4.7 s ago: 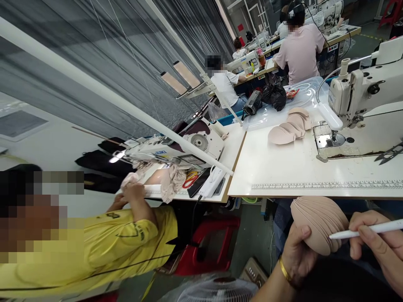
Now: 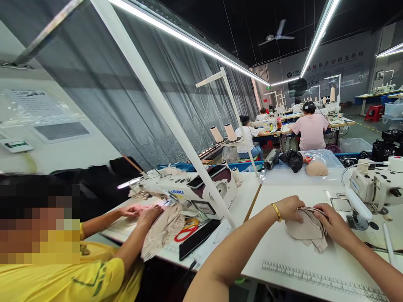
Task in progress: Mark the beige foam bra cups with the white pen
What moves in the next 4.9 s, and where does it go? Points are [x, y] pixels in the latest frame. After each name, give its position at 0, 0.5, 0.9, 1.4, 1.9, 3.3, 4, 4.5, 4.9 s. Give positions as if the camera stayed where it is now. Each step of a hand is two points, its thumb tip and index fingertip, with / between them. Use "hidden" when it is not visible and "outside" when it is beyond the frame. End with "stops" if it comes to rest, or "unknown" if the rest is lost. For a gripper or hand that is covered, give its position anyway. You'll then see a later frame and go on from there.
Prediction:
stack of beige foam bra cups: [308, 226] [309, 221] [311, 234] [309, 232] [304, 238] [306, 229] [303, 224] [303, 231] [306, 232]
left hand: [304, 225]/[305, 214] [306, 218]/[308, 226] [306, 221]/[309, 220] [308, 229]/[303, 223] [299, 237]/[292, 225] [285, 199]/[286, 202] [289, 206]/[289, 207] [306, 217]/[298, 213] [308, 213]/[298, 212]
right hand: [315, 214]/[312, 211] [318, 220]/[313, 209] [319, 252]/[310, 228] [319, 247]/[314, 220] [315, 256]/[309, 228] [324, 232]/[324, 222] [320, 224]/[316, 206] [305, 221]/[303, 213] [309, 224]/[309, 214]

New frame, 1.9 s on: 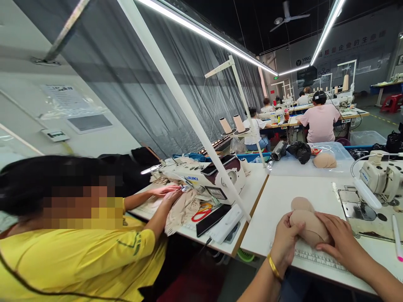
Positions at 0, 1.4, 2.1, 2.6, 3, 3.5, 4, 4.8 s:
stack of beige foam bra cups: [309, 224] [310, 216] [308, 212] [307, 218] [311, 219] [308, 211] [316, 219] outside
left hand: [305, 222]/[297, 212] [290, 189]/[291, 191] [295, 194]/[294, 195] [312, 205]/[304, 201] [314, 202]/[304, 201] [305, 197]/[297, 195] [310, 207]/[305, 203] outside
right hand: [318, 241]/[314, 215] [329, 220]/[329, 211] [325, 213]/[322, 196] [310, 209]/[309, 202] [314, 212]/[315, 203] [319, 214]/[321, 222] [333, 207]/[330, 204] outside

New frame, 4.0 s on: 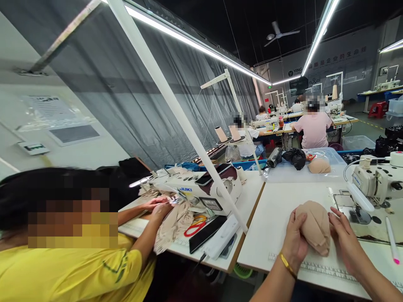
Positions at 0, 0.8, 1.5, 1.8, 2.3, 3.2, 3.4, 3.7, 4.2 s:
stack of beige foam bra cups: [314, 226] outside outside outside outside outside outside outside outside
white pen with pink end: [392, 240] [392, 240] [392, 240] [392, 240] outside outside outside outside outside
left hand: [307, 214]/[303, 210] outside outside outside outside outside outside outside outside
right hand: [330, 213]/[327, 210] outside outside outside/[387, 280] outside outside outside outside outside

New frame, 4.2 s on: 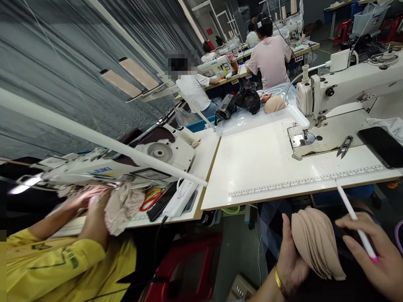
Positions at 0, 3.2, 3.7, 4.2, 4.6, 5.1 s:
white pen with pink end: [356, 223] [366, 212] [361, 216] [366, 215] [364, 215] [361, 218]
right hand: [343, 241]/[337, 229] [361, 204]/[356, 224] [359, 209]/[354, 228] [364, 209]/[355, 226] [362, 209]/[354, 226] [362, 209]/[355, 229]

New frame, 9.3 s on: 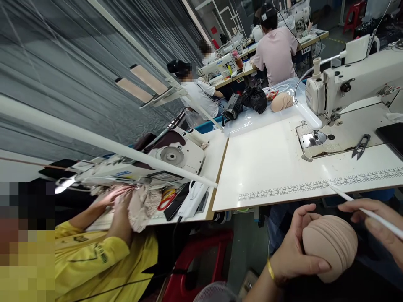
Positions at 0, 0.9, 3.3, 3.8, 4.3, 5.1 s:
stack of beige foam bra cups: [330, 246] [319, 230] hidden hidden [321, 243] [322, 240]
left hand: [330, 277]/[314, 209] [293, 231]/[311, 216] unknown
right hand: [354, 233]/[344, 207] [349, 221]/[347, 202] [363, 210]/[360, 230] [362, 213]/[355, 228] [354, 220]/[348, 235] [357, 210]/[352, 224]

